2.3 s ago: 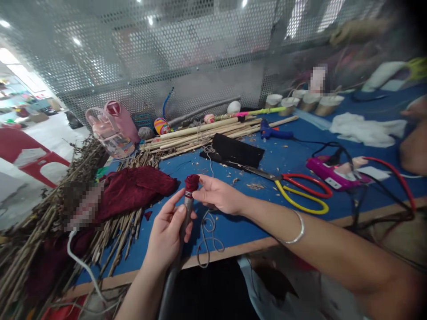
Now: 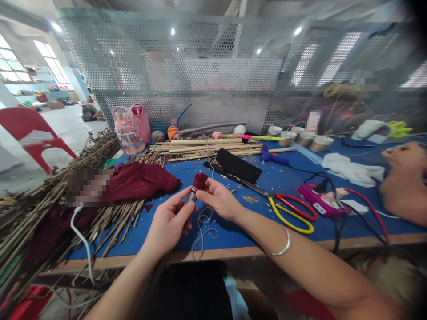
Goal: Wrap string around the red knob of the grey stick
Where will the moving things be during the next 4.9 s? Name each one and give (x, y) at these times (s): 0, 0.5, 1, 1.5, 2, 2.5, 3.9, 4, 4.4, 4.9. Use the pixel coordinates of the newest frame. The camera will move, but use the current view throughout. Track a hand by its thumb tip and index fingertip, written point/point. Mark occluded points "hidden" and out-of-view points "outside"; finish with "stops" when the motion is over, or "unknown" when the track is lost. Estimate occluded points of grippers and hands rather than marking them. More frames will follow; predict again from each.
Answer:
grey stick with red knob: (189, 204) (183, 239) (193, 202) (182, 235) (176, 240) (176, 240) (178, 238) (179, 238) (189, 213) (177, 244)
grey string: (204, 229) (214, 225) (216, 228) stops
left hand: (195, 202)/(192, 189) (199, 201)/(212, 195) (204, 201)/(194, 186) (198, 200)/(198, 188) (192, 199)/(190, 189) (192, 198)/(188, 189) (196, 199)/(199, 203) (194, 200)/(198, 203) (203, 213)/(192, 194) (196, 208)/(200, 206)
right hand: (195, 193)/(194, 188) (215, 197)/(200, 196) (202, 188)/(197, 189) (204, 196)/(197, 192) (199, 193)/(201, 198) (198, 195)/(199, 200) (203, 195)/(195, 188) (203, 195)/(194, 186) (199, 196)/(198, 193) (202, 199)/(195, 193)

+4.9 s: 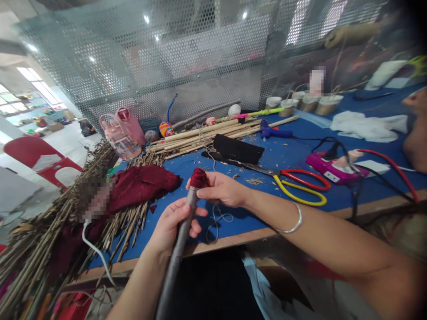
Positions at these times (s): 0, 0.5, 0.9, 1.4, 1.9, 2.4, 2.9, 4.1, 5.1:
grey stick with red knob: (180, 242) (180, 243) (187, 221) (178, 267) (178, 219) (185, 197) (181, 198) (182, 192) (177, 201)
grey string: (216, 220) (217, 220) (212, 235) (223, 201) (211, 179) (218, 169) (204, 142) (208, 168) (204, 141)
left hand: (193, 203)/(199, 200) (189, 199)/(188, 188) (195, 214)/(186, 196) (206, 170)/(207, 165) (192, 165)/(193, 167) (202, 160)/(192, 162) (196, 164)/(189, 165) (192, 160)/(196, 170) (191, 161)/(188, 165)
right hand: (196, 194)/(190, 188) (191, 193)/(190, 188) (186, 205)/(189, 196) (186, 156)/(196, 158) (187, 158)/(191, 161) (201, 154)/(206, 158) (197, 159)/(197, 165) (195, 155)/(192, 162) (194, 161)/(193, 166)

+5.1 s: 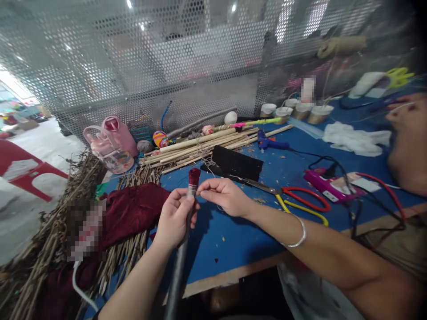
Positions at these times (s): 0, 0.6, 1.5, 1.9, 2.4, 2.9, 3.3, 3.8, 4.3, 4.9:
left hand: (195, 194)/(191, 194) (194, 194)/(190, 194) (202, 200)/(192, 196) (203, 202)/(193, 197) (204, 201)/(193, 194) (195, 194)/(192, 189) (193, 195)/(193, 183) (203, 202)/(191, 196) (204, 204)/(194, 199) (198, 197)/(194, 195)

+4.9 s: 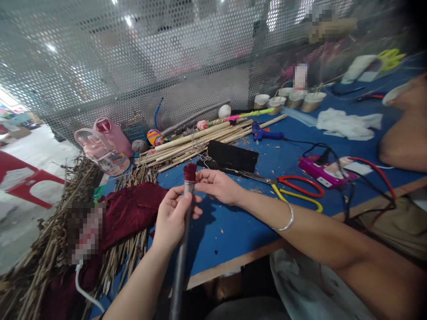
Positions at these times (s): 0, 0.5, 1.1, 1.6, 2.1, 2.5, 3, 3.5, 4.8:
grey stick with red knob: (183, 244) (184, 244) (183, 245) (183, 246) (184, 247) (185, 247) (185, 252) (185, 265) (189, 265)
left hand: (194, 192)/(190, 191) (192, 190)/(192, 192) (191, 189)/(187, 189) (190, 189)/(185, 191) (191, 191)/(188, 193) (193, 190)/(197, 196) (193, 196)/(195, 199) (194, 205)/(185, 196) (199, 202)/(191, 197)
right hand: (193, 187)/(194, 186) (199, 183)/(200, 184) (195, 187)/(199, 189) (197, 187)/(201, 188) (195, 187)/(196, 186) (200, 189)/(194, 186) (196, 196)/(192, 192) stops

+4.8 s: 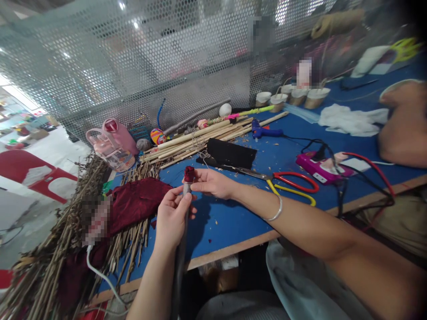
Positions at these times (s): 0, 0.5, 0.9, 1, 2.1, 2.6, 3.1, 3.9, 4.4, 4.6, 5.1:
grey stick with red knob: (181, 246) (180, 244) (181, 253) (182, 254) (181, 255) (181, 256) (181, 251) (183, 250) (181, 250) (180, 255) (180, 258)
left hand: (193, 193)/(187, 189) (187, 193)/(186, 191) (191, 196)/(182, 189) (193, 199)/(182, 191) (191, 199)/(181, 194) (191, 200)/(180, 195) (192, 200)/(185, 194) (190, 199)/(191, 200) (186, 198)/(188, 198) (191, 200)/(181, 193) (192, 203)/(181, 192)
right hand: (190, 188)/(184, 183) (188, 187)/(192, 187) (189, 192)/(188, 186) (189, 192)/(188, 186) (193, 196)/(194, 196) (194, 196)/(196, 196) (193, 194)/(188, 189) (189, 195)/(185, 191) (187, 195)/(183, 191) (187, 195)/(183, 190) (188, 196)/(186, 192)

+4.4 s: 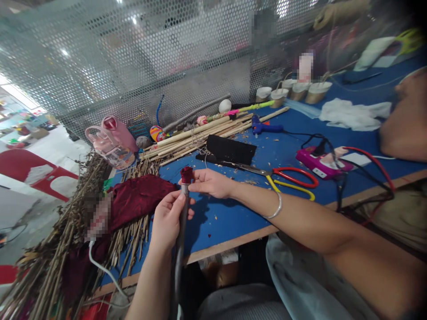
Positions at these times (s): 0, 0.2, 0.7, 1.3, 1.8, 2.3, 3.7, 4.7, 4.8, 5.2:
grey stick with red knob: (181, 244) (180, 249) (179, 252) (179, 252) (181, 252) (182, 248) (179, 248) (179, 256) (182, 253) (178, 253)
left hand: (186, 193)/(187, 194) (190, 195)/(180, 189) (191, 198)/(180, 188) (192, 199)/(180, 191) (192, 199)/(183, 194) (190, 197)/(184, 191) (185, 197)/(178, 190) (189, 200)/(187, 197) (188, 197)/(191, 198) (187, 197)/(185, 196)
right hand: (186, 190)/(182, 186) (186, 190)/(182, 186) (187, 191)/(185, 188) (186, 192)/(186, 188) (186, 194)/(185, 189) (186, 194)/(184, 190) (191, 198)/(193, 199) (187, 197)/(183, 190) stops

